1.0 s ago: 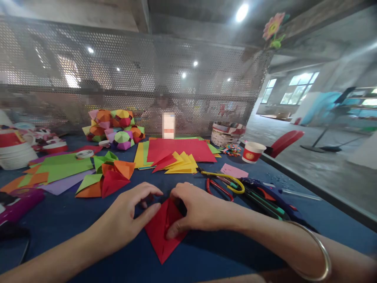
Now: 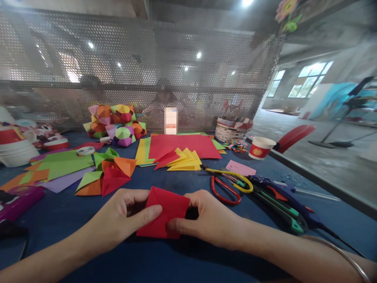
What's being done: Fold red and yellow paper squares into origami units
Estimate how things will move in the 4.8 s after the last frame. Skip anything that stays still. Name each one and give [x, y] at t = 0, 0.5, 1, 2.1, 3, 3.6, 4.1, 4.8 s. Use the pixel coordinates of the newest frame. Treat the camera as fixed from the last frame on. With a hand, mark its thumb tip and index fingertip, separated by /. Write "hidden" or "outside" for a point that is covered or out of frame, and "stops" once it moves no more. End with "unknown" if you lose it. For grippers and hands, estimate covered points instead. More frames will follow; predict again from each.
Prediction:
red folded origami paper: [163, 214] [164, 206] [162, 205] [167, 196] [166, 200] [168, 209] [165, 220] [166, 222]
left hand: [167, 209]/[174, 208] [166, 217]/[166, 216] [165, 204]/[158, 211] [166, 217]/[157, 216] [166, 219]/[150, 228] [162, 214]/[158, 189] [162, 226]/[162, 195] [153, 224]/[151, 241]
right hand: [168, 237]/[175, 233] [167, 213]/[166, 199] [168, 207]/[168, 185] [171, 206]/[167, 196] [165, 217]/[171, 214] [175, 218]/[168, 221] [174, 227]/[170, 236] [174, 229]/[169, 238]

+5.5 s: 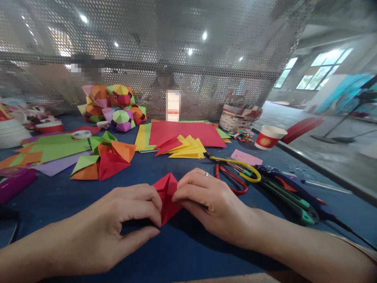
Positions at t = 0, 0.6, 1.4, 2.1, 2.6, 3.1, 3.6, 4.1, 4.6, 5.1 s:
red folded origami paper: [167, 198] [165, 197] [169, 188] [164, 181] [165, 180] [166, 170] [173, 177] [173, 172] stops
left hand: [159, 223]/[160, 233] [162, 181]/[159, 167] unknown
right hand: [179, 197]/[173, 207] [185, 189]/[176, 200] [195, 179]/[187, 188] [188, 180]/[182, 187] [189, 181]/[180, 187] [187, 169]/[187, 154] [175, 181]/[174, 187] [173, 188]/[170, 182] [179, 177]/[176, 180] [181, 175]/[182, 181]

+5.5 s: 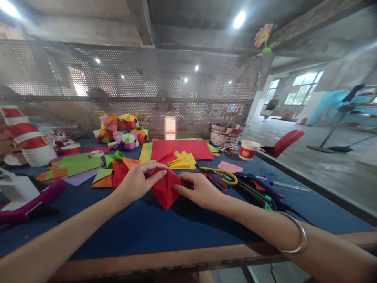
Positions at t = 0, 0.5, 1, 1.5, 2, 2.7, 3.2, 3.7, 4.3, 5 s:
red folded origami paper: [166, 188] [165, 186] [170, 172] [172, 169] [173, 173] stops
left hand: [168, 171]/[169, 172] [169, 169]/[167, 174] [177, 179]/[168, 173] [170, 181]/[165, 166] [170, 180]/[168, 165] [170, 178]/[166, 160] [170, 177]/[173, 169] [169, 176]/[171, 174] [169, 181]/[177, 176] [168, 176]/[173, 177]
right hand: [173, 186]/[182, 192] [172, 186]/[181, 192] [178, 175]/[185, 183] [177, 175]/[184, 181] [174, 179]/[173, 178] [174, 176]/[179, 179] [173, 177]/[181, 182] [172, 179]/[182, 182] [175, 179]/[179, 181] [175, 182]/[174, 180]

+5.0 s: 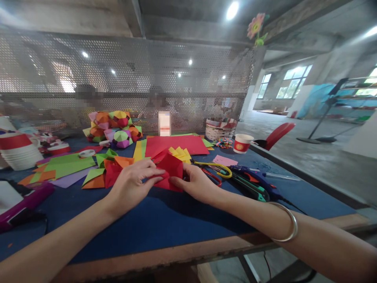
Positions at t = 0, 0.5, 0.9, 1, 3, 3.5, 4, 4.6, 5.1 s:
red folded origami paper: [168, 171] [170, 174] [169, 170] [170, 173] [168, 170] [168, 177] [167, 184] [164, 177] [164, 178]
left hand: [162, 173]/[167, 174] [163, 174]/[167, 175] [162, 174]/[166, 178] [162, 173]/[165, 178] [164, 175]/[160, 178] [166, 176]/[164, 180] [167, 181]/[171, 173] [162, 176]/[162, 173] [169, 178]/[166, 182]
right hand: [170, 179]/[169, 177] [170, 178]/[169, 180] [170, 179]/[169, 180] [169, 179]/[169, 180] [171, 183]/[168, 181] [170, 184]/[169, 184] [173, 187]/[173, 187] [166, 184]/[165, 185] [168, 175]/[170, 182]

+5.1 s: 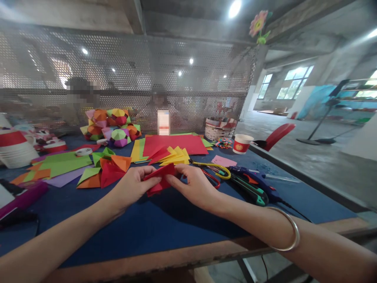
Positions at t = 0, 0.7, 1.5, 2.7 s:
red folded origami paper: [160, 178] [157, 180] [159, 174] [162, 169]
right hand: [164, 175]/[166, 182] [164, 185]/[166, 189] [168, 178]/[167, 181] [169, 170]/[169, 176]

